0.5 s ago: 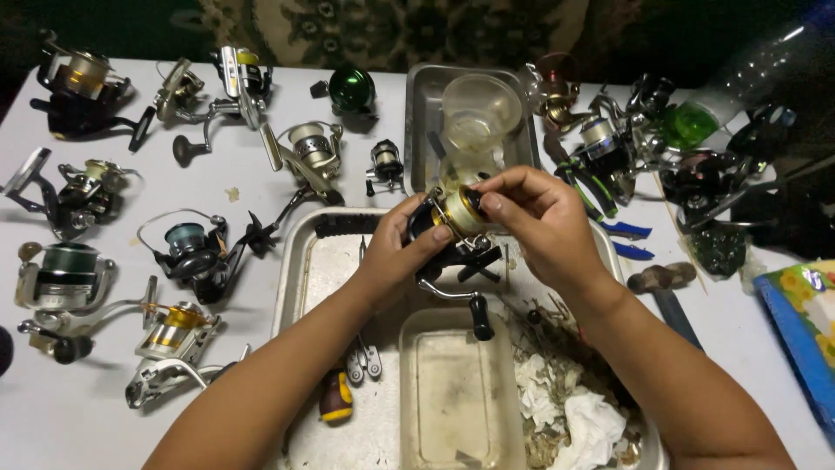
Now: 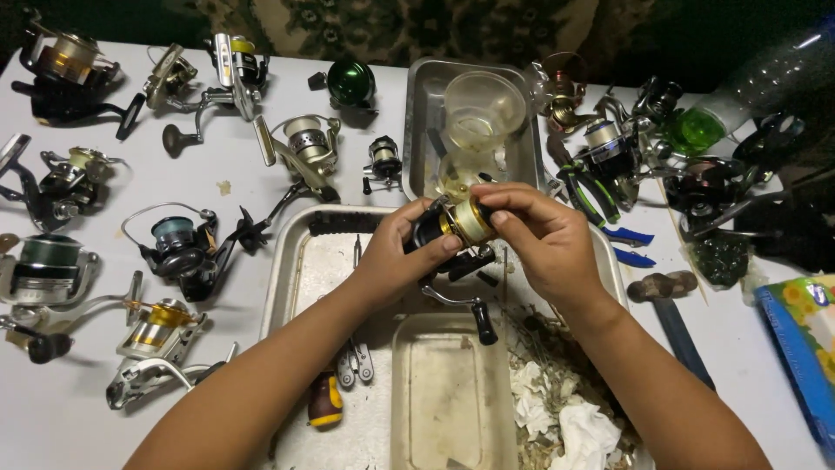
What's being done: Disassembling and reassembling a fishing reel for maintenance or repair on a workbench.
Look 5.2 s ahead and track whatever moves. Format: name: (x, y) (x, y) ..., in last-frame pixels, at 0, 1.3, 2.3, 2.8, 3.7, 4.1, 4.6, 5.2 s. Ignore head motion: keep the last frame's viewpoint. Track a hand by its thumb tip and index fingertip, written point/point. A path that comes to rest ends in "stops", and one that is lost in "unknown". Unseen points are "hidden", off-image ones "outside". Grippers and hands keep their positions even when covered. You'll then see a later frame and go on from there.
black spinning reel body with crank handle: (445, 243) (443, 253) (435, 253) (434, 256) (447, 262) (449, 263) (442, 256) (437, 229)
gold reel spool: (471, 221) (503, 200) (509, 205) (514, 204) (509, 209) (508, 209) (506, 205) (533, 187)
left hand: (463, 237)/(459, 218) (436, 211)/(462, 210) (426, 207)/(454, 214) (430, 217)/(454, 228) (453, 238)/(463, 238) (449, 243)/(464, 241) (449, 255)/(459, 235) (439, 256)/(450, 202)
right hand: (488, 218)/(481, 206) (533, 180)/(499, 188) (528, 178)/(485, 210) (531, 174)/(484, 203) (526, 177)/(491, 208) (525, 177)/(490, 208) (523, 179)/(488, 212) (555, 167)/(514, 179)

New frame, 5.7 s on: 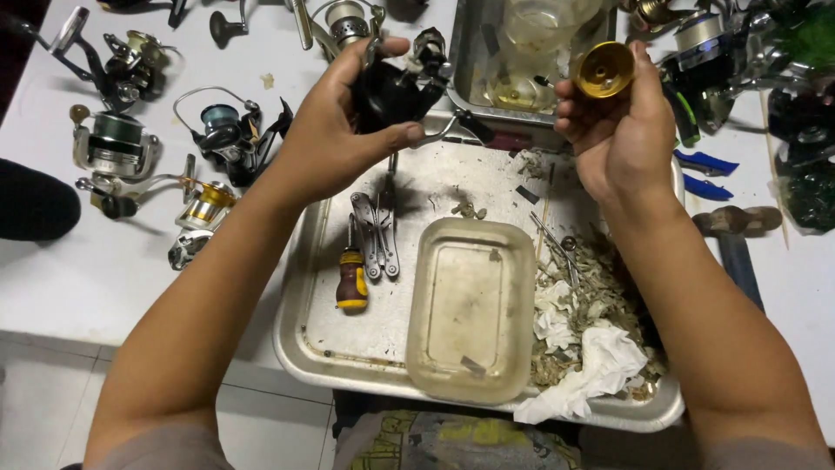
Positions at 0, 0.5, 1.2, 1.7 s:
black spinning reel body with crank handle: (395, 94) (363, 143) (422, 230) (485, 336)
gold reel spool: (604, 70) (595, 74) (591, 79) (587, 81)
left hand: (425, 134)/(408, 55) (385, 181)/(363, 112) (443, 273)/(431, 199) (496, 369)/(467, 332)
right hand: (640, 52)/(586, 66) (632, 52)/(582, 66) (627, 56)/(581, 70) (617, 63)/(570, 75)

